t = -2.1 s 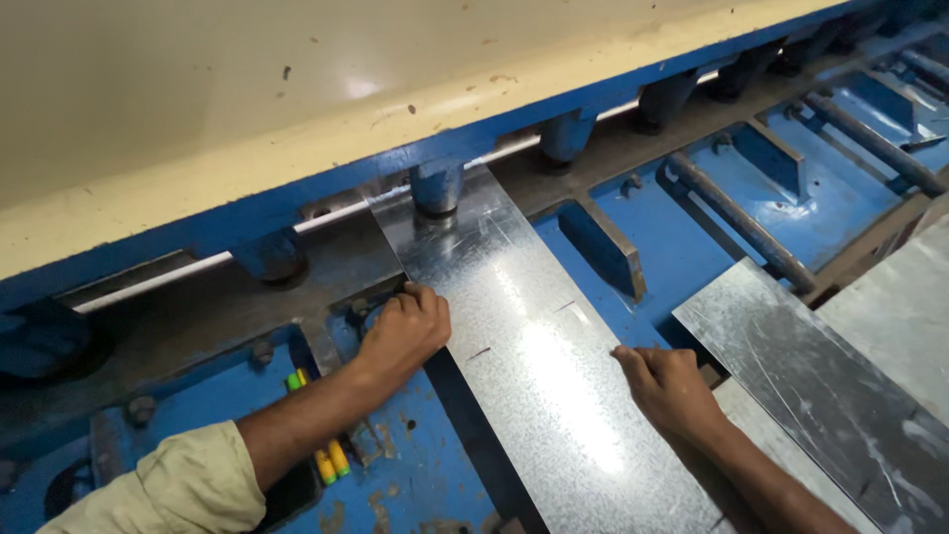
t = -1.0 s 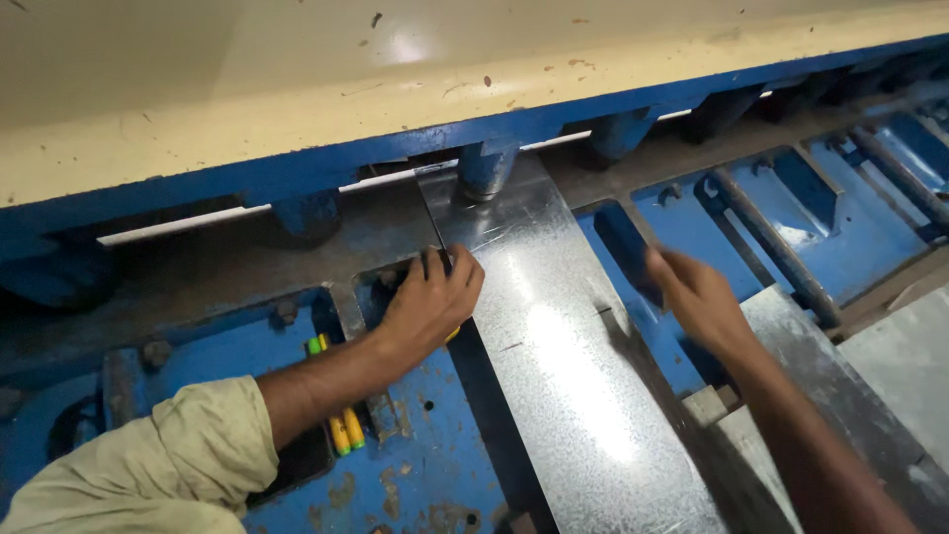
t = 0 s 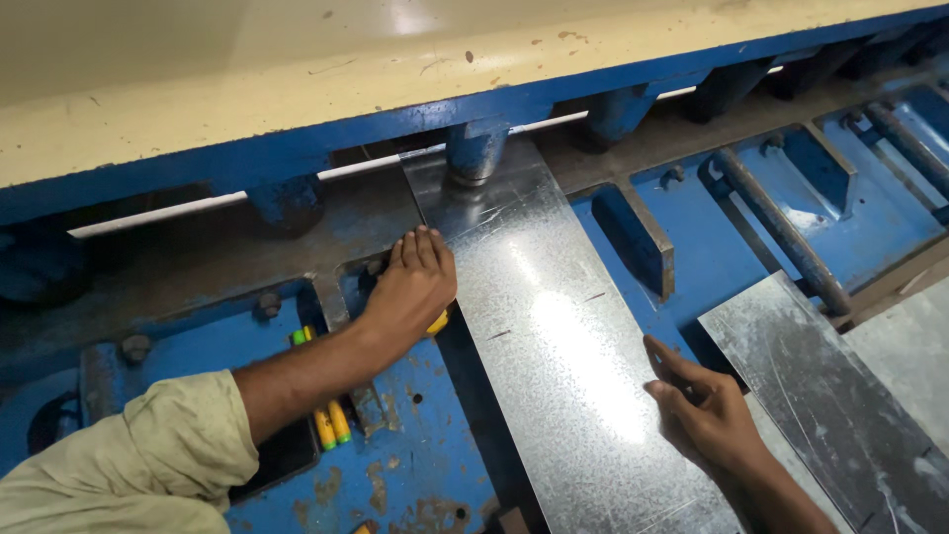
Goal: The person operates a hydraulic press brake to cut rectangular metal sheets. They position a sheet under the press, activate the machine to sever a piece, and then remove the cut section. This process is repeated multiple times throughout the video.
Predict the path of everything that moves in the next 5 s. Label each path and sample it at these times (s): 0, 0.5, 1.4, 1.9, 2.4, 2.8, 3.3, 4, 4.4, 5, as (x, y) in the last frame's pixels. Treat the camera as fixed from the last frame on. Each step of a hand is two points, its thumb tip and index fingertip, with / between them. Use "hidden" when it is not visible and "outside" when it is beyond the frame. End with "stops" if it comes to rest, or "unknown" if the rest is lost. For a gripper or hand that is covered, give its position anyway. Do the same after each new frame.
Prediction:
right hand: (653, 385)/(654, 342) (654, 385)/(652, 341) (657, 379)/(654, 338) (653, 379)/(650, 340) (654, 377)/(650, 339) (648, 375)/(644, 342) (647, 374)/(643, 340) (646, 364)/(647, 317) (586, 203)/(623, 161) (664, 393)/(659, 345)

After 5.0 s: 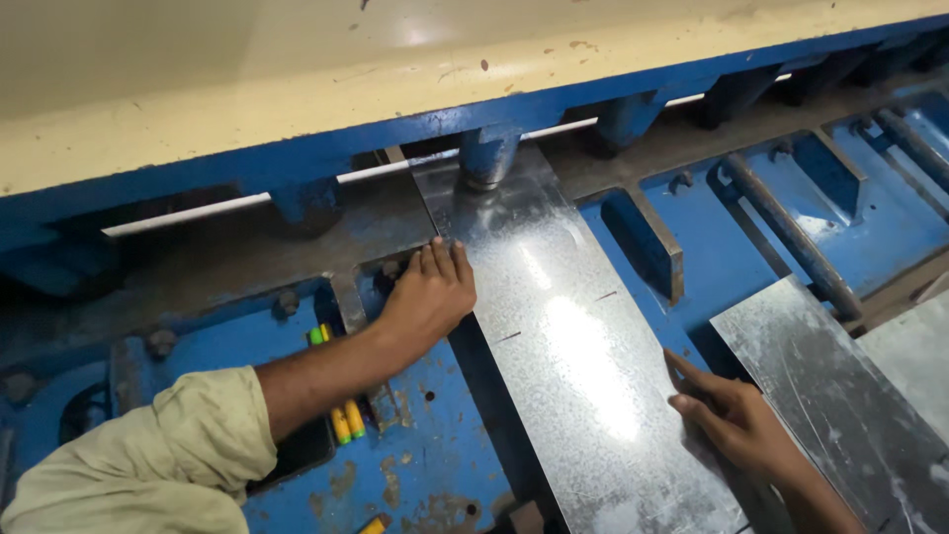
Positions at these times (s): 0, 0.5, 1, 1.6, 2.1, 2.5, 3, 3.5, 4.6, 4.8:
shiny galvanized metal sheet: (572, 347) (570, 344) (565, 344) (562, 350) (564, 344) (560, 343) (560, 341) (562, 344) (522, 258) (517, 254)
left hand: (451, 274)/(453, 240) (437, 269)/(443, 229) (433, 265)/(439, 228) (428, 264)/(435, 230) (431, 265)/(438, 227) (430, 266)/(438, 228) (422, 268)/(436, 231) (425, 266)/(434, 229) (466, 306)/(478, 259) (466, 298)/(463, 255)
right hand: (676, 400)/(671, 352) (672, 403)/(667, 363) (667, 407)/(660, 364) (666, 408)/(654, 363) (662, 408)/(655, 367) (659, 407)/(657, 371) (660, 401)/(658, 367) (659, 398)/(655, 364) (578, 243)/(601, 189) (589, 354)/(591, 269)

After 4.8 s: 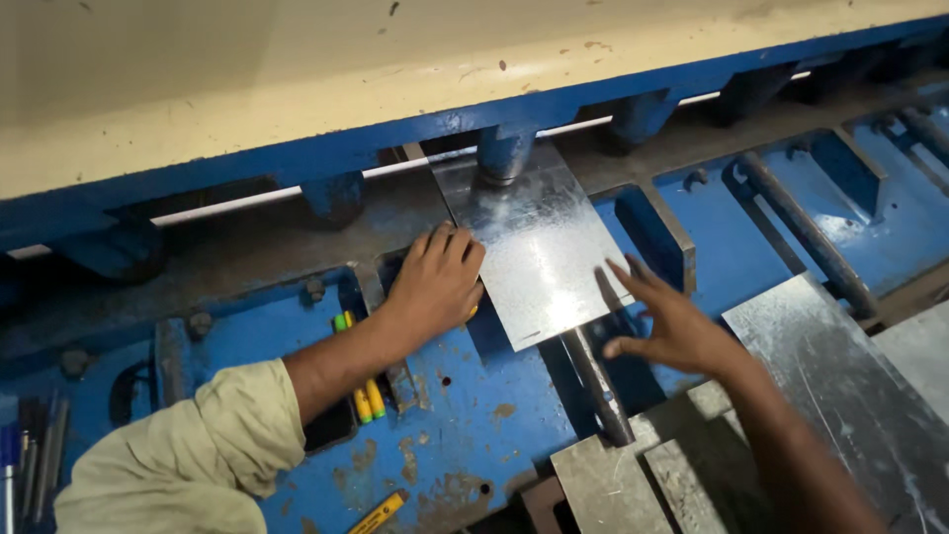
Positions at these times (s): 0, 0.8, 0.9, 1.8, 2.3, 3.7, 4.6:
shiny galvanized metal sheet: (531, 243) (526, 237) (526, 236) (525, 238) (524, 236) (520, 234) (568, 236)
left hand: (479, 289)/(476, 245) (463, 277)/(464, 227) (463, 274)/(465, 226) (461, 276)/(465, 229) (460, 275)/(463, 229) (458, 275)/(459, 228) (457, 246)/(470, 209)
right hand: (604, 345)/(606, 259) (599, 311)/(616, 260) (599, 311)/(616, 261) (598, 315)/(617, 261) (601, 315)/(619, 260) (594, 309)/(610, 258) (584, 391)/(560, 345)

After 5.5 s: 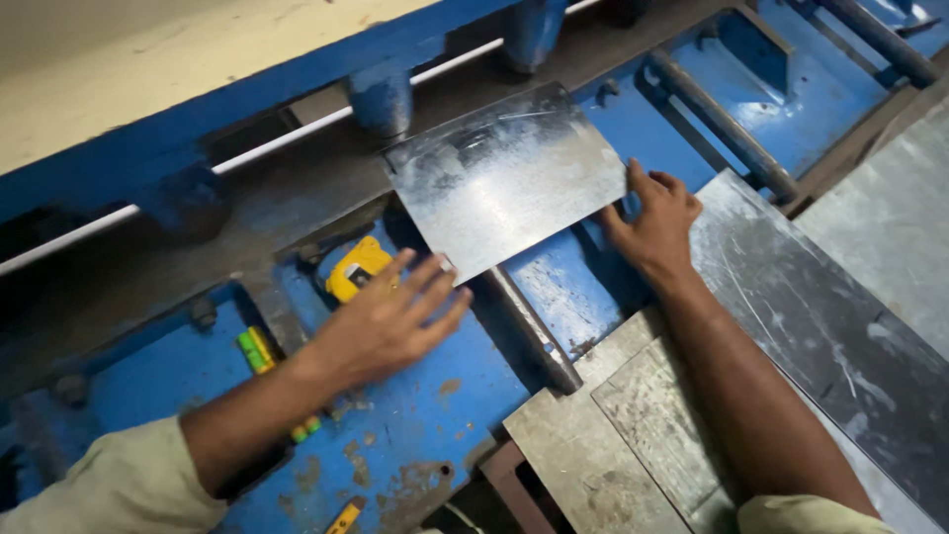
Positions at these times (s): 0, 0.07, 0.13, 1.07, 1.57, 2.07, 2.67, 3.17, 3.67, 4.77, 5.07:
shiny galvanized metal sheet: (507, 181) (511, 178) (514, 178) (437, 186) (445, 187) (450, 196) (450, 195) (448, 197) (445, 199) (447, 193) (449, 192)
left hand: (435, 319)/(460, 289) (442, 331)/(468, 297) (445, 332)/(470, 295) (420, 282)/(404, 216) (432, 281)/(396, 214) (417, 274)/(384, 202) (413, 272)/(378, 199) (410, 276)/(376, 205) (407, 278)/(377, 205) (406, 270)/(377, 199) (408, 270)/(379, 198)
right hand: (603, 213)/(634, 158) (606, 208)/(636, 157) (605, 210)/(639, 153) (535, 269)/(523, 226) (541, 228)/(531, 165) (554, 253)/(546, 206) (553, 248)/(545, 203) (551, 249)/(541, 204) (543, 253)/(539, 208) (549, 251)/(541, 205) (551, 249)/(542, 202)

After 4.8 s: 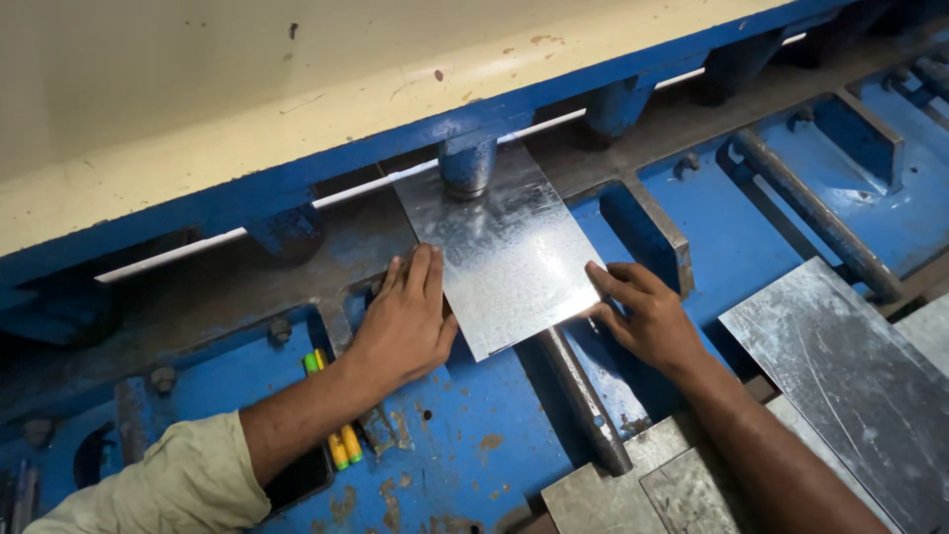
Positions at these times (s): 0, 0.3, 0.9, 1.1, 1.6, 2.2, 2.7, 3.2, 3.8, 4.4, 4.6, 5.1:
shiny galvanized metal sheet: (498, 249) (501, 249) (499, 248) (499, 248) (499, 248) (477, 222) hidden hidden hidden hidden hidden hidden
long scratched galvanized metal strip: (851, 393) (851, 393) (851, 393) (851, 393) (851, 393) (851, 393) outside outside outside outside outside (658, 482)
left hand: (455, 319)/(434, 251) (457, 319)/(436, 252) (454, 318)/(434, 252) (455, 318)/(434, 252) (479, 323)/(434, 252) (441, 288)/(452, 239) (447, 329)/(452, 285) (707, 289)/(688, 267) (715, 261)/(686, 261) (469, 229)/(456, 234) (429, 211)/(425, 196) (407, 297)/(415, 268)
right hand: (594, 311)/(588, 265) (596, 309)/(589, 263) (593, 307)/(587, 264) (594, 308)/(588, 264) (589, 312)/(587, 264) (562, 245)/(573, 219) (721, 336)/(738, 311) outside outside outside (647, 496)/(643, 467) (599, 457)/(599, 443)

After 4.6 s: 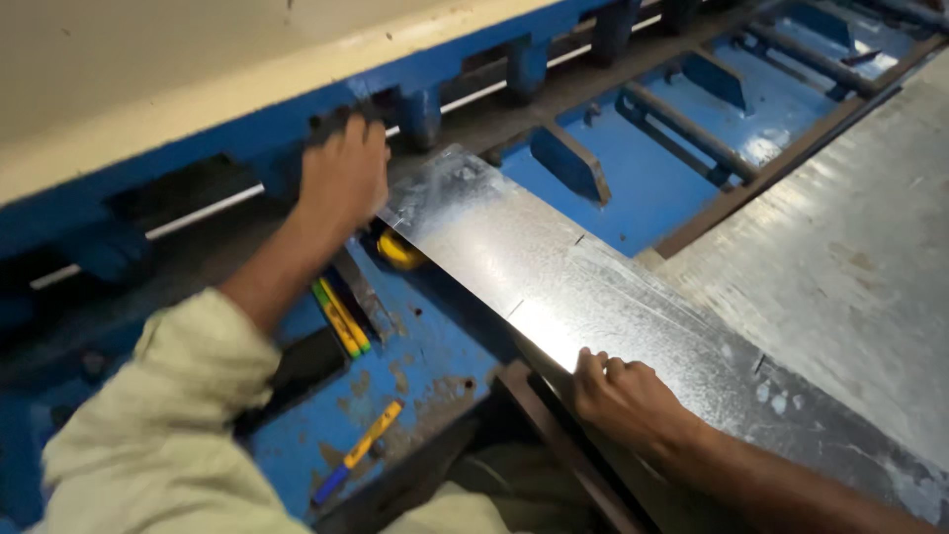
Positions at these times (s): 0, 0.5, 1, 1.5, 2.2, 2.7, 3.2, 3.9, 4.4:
long scratched galvanized metal strip: (660, 338) (598, 304) (580, 302) (562, 278) (615, 293) (623, 308) (596, 295) (564, 278) (541, 265)
left hand: (382, 156)/(376, 143) (372, 232)/(376, 203) (417, 248)/(412, 244) (439, 266)/(451, 238) (460, 281)/(466, 260) (469, 277)/(462, 266) (439, 245)/(435, 234) (420, 238)/(416, 221) (396, 215)/(394, 189)
right hand: (603, 380)/(597, 358) (559, 352)/(557, 341) (621, 266)/(623, 230) (588, 214)/(597, 212) (748, 255)/(757, 243) (869, 381)/(892, 395) (831, 372)/(854, 387) (692, 305)/(708, 327) (616, 250)/(616, 246)

